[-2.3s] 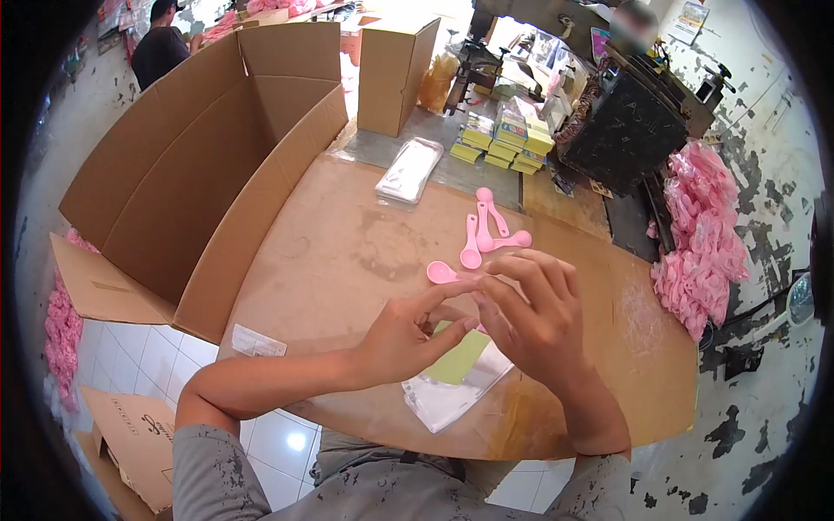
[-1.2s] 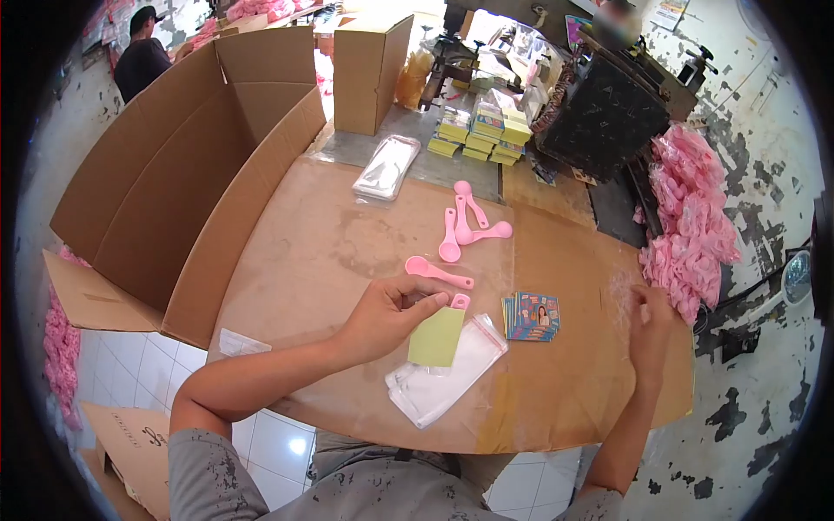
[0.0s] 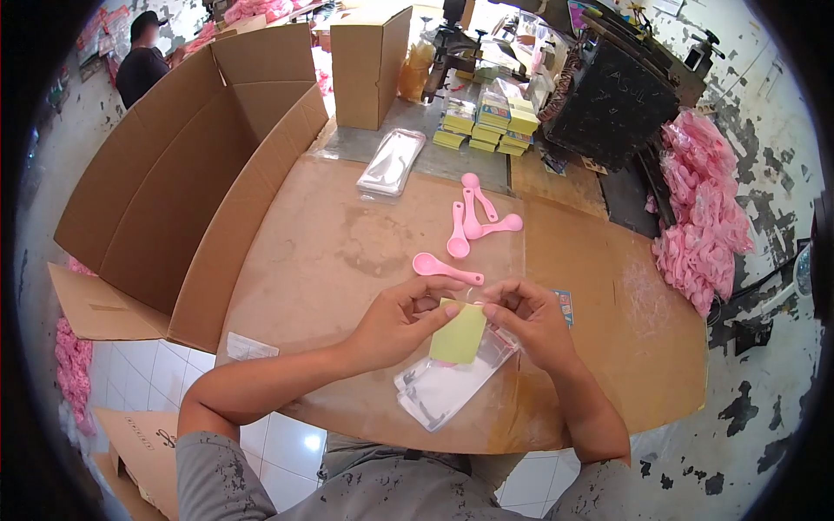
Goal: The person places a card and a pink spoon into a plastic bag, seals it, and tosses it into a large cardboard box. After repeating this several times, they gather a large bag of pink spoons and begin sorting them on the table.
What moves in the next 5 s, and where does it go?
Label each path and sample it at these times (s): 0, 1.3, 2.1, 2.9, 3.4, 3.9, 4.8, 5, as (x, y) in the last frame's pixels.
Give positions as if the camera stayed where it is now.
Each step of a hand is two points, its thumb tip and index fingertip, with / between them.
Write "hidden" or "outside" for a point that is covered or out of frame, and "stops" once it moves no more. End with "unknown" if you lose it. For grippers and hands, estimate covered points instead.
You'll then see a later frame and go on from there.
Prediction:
clear packet with card and pink spoon: (457, 331) (463, 332) (473, 315) hidden hidden hidden hidden hidden
clear plastic bag: hidden hidden hidden (457, 365) (449, 356) stops
blue picture card with yellow back: (562, 306) (562, 306) hidden (551, 313) (541, 306) (492, 342) (487, 326) (480, 333)
left hand: (456, 308)/(465, 297) (448, 302)/(452, 291) (450, 309)/(457, 287) (458, 344)/(456, 324) (451, 324)/(457, 314) (440, 322)/(445, 320) (458, 329)/(464, 284) (462, 343)/(474, 294)
right hand: (485, 312)/(482, 300) (495, 314)/(490, 300) (501, 318)/(498, 301) (550, 309)/(553, 292) (545, 307)/(549, 297) (497, 358)/(494, 343) (504, 332)/(497, 307) (491, 329)/(492, 297)

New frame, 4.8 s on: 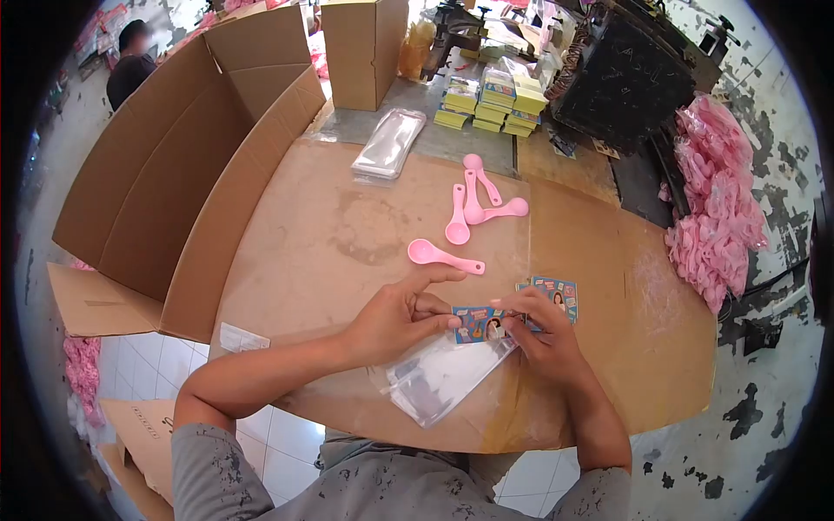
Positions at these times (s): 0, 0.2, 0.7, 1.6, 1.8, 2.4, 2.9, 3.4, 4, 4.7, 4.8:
clear plastic bag: (437, 352) (442, 351) (427, 320) (419, 307) (410, 308) (412, 301) (408, 331) (391, 385) (388, 378) (440, 311) (448, 314)
blue picture card with yellow back: (481, 324) (472, 331) (450, 295) (428, 291) (415, 301) (411, 302) (409, 328) (390, 381) (386, 373) (436, 327) (443, 331)
pink plastic spoon: (443, 258) (443, 258) (443, 258) (443, 258) (451, 258) (501, 248) (460, 289) (405, 413) (389, 415) (447, 275) (454, 271)
left hand: (453, 323)/(461, 274) (457, 339)/(471, 286) (435, 308)/(439, 252) (428, 288)/(442, 266) (425, 280)/(434, 263) (425, 276)/(431, 250) (433, 296)/(446, 283) (437, 331)/(439, 322) (443, 314)/(438, 314) (430, 322)/(435, 271) (430, 328)/(438, 265)
right hand: (503, 328)/(495, 301) (489, 324)/(491, 289) (474, 280)/(467, 254) (458, 275)/(455, 263) (462, 265)/(459, 256) (518, 255)/(512, 239) (472, 268)/(471, 213) (477, 323)/(433, 299) (401, 434)/(379, 423) (454, 304)/(479, 224) (468, 285)/(474, 212)

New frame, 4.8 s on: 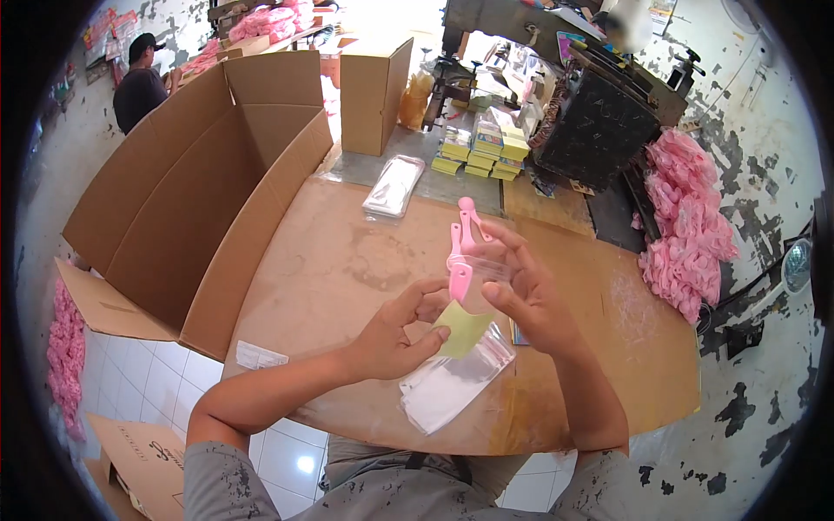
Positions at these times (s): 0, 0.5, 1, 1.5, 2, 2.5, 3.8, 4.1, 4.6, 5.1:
clear plastic bag: (464, 317) (472, 300) (457, 333) (442, 341) (439, 326) (447, 325) (454, 331) (460, 331) (455, 330) (432, 267)
blue picture card with yellow back: (461, 330) (459, 335) (457, 341) (440, 348) (439, 331) (447, 330) (454, 332) (460, 331) (455, 330) (432, 262)
pink plastic spoon: (459, 292) (471, 299) hidden hidden hidden hidden (442, 353) (450, 353) (446, 353) (440, 301)
left hand: (446, 333)/(452, 282) (458, 328)/(463, 273) (448, 314)/(462, 287) (443, 322)/(452, 286) (438, 301)/(448, 275) (438, 297)/(445, 287) (440, 305)/(450, 292) (440, 310)/(451, 301) (439, 306)/(448, 297) (406, 268)/(412, 250)
right hand: (480, 291)/(482, 239) (492, 283)/(483, 253) (473, 285)/(466, 257) (460, 293)/(462, 281) (634, 293)/(630, 286) (631, 295)/(634, 275) (477, 310)/(472, 299) (487, 313)/(477, 303) (479, 310)/(472, 292) (498, 303)/(493, 282)

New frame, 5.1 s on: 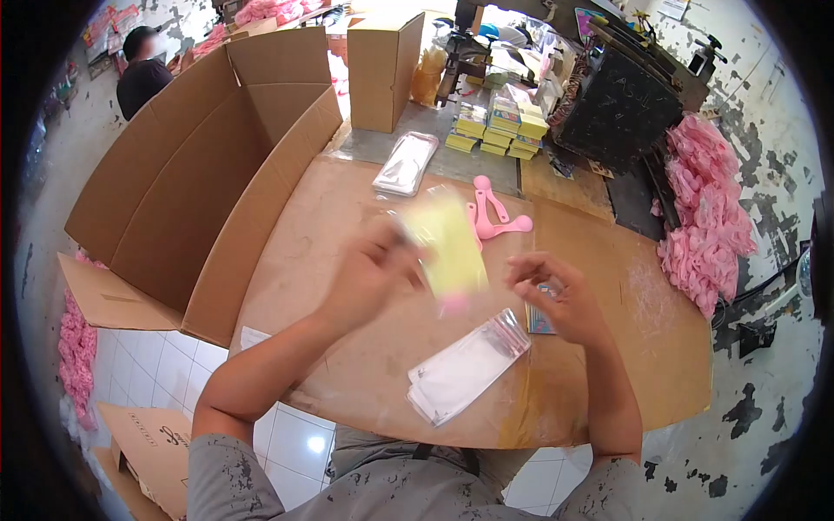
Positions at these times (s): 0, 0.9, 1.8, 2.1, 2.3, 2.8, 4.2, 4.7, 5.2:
clear plastic bag: (468, 365) (476, 358) (464, 360) (462, 358) (457, 355) (466, 358) (456, 342) (440, 320) (437, 316)
blue picture card with yellow back: (547, 310) (569, 294) (525, 323) (526, 306) (514, 323) (503, 337) (470, 325) (444, 312) (437, 309)
left hand: (417, 251)/(423, 231) (468, 331)/(471, 322) (476, 331)/(481, 296) (477, 333)/(483, 296) (473, 332)/(481, 294) (475, 338)/(486, 299) (468, 322)/(470, 279) (458, 297)/(462, 267) (452, 289)/(454, 261)
right hand: (515, 290)/(510, 267) (575, 289)/(579, 281) (524, 320)/(522, 308) (531, 306)/(533, 292) (521, 319)/(519, 307) (504, 337)/(496, 323) (489, 339)/(491, 319) (483, 229)/(483, 224) (465, 232)/(465, 206)

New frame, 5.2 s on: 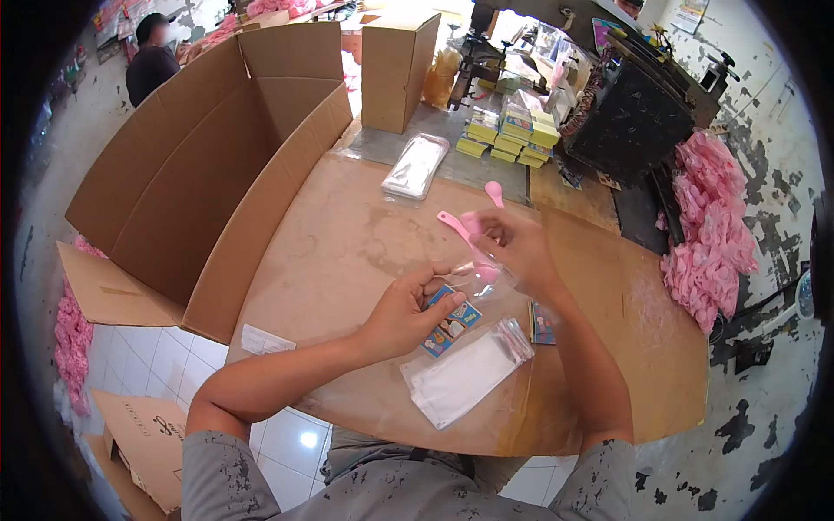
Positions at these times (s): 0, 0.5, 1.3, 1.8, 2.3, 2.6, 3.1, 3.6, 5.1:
clear plastic bag: (446, 326) (450, 341) (448, 339) (442, 348) (470, 341) (484, 302) (452, 354) (452, 365) (473, 336)
blue picture card with yellow back: (448, 320) (454, 337) (451, 335) (443, 349) (469, 355) (462, 358) (449, 364) (449, 373) (473, 340)
pink plastic spoon: (478, 250) (496, 278) (517, 268) (476, 305) (472, 344) (484, 305) (467, 333) hidden hidden
left hand: (461, 297)/(463, 269) (471, 317)/(481, 289) (470, 317)/(480, 293) (468, 307)/(481, 303) (468, 317)/(483, 289) (469, 329)/(485, 279) (460, 322)/(475, 275) (464, 329)/(479, 287) (464, 309)/(473, 303)
right hand: (475, 240)/(475, 213) (501, 263)/(508, 228) (531, 248)/(544, 217) (503, 282)/(502, 265) (507, 314)/(507, 304) (506, 291)/(507, 277) (481, 302)/(482, 284) (482, 304)/(485, 286) (498, 320)/(493, 306)

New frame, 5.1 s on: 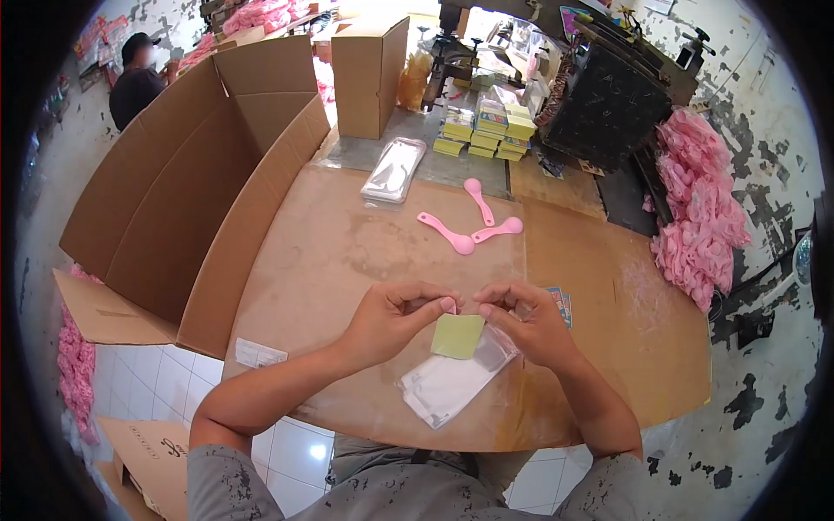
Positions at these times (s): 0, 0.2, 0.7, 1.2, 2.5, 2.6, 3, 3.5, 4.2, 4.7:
clear plastic bag: (456, 374) (456, 374) (456, 374) (456, 374) (455, 366) (453, 362) (444, 332) (441, 346) (425, 325) (419, 312)
blue picture card with yellow back: (554, 306) (554, 306) (554, 306) (554, 306) (503, 346) (505, 347) (520, 299) (505, 314) (425, 315) (409, 304)
pink plastic spoon: (447, 233) (447, 233) (447, 233) (447, 233) (447, 233) (447, 233) (447, 233) (447, 233) (445, 233) (469, 238)
left hand: (445, 306)/(455, 299) (444, 306)/(454, 293) (444, 306)/(456, 295) (444, 292)/(453, 273) (461, 330)/(461, 322) (458, 323)/(460, 315) (454, 311)/(460, 291) (456, 319)/(458, 284) (444, 298)/(448, 269) (436, 286)/(438, 260)
right hand: (481, 314)/(475, 301) (490, 308)/(484, 295) (494, 312)/(487, 306) (484, 327)/(480, 302) (511, 354)/(501, 344) (511, 354)/(501, 343) (526, 311)/(528, 288) (521, 319)/(520, 288) (464, 254)/(461, 244) (468, 220)/(461, 191)

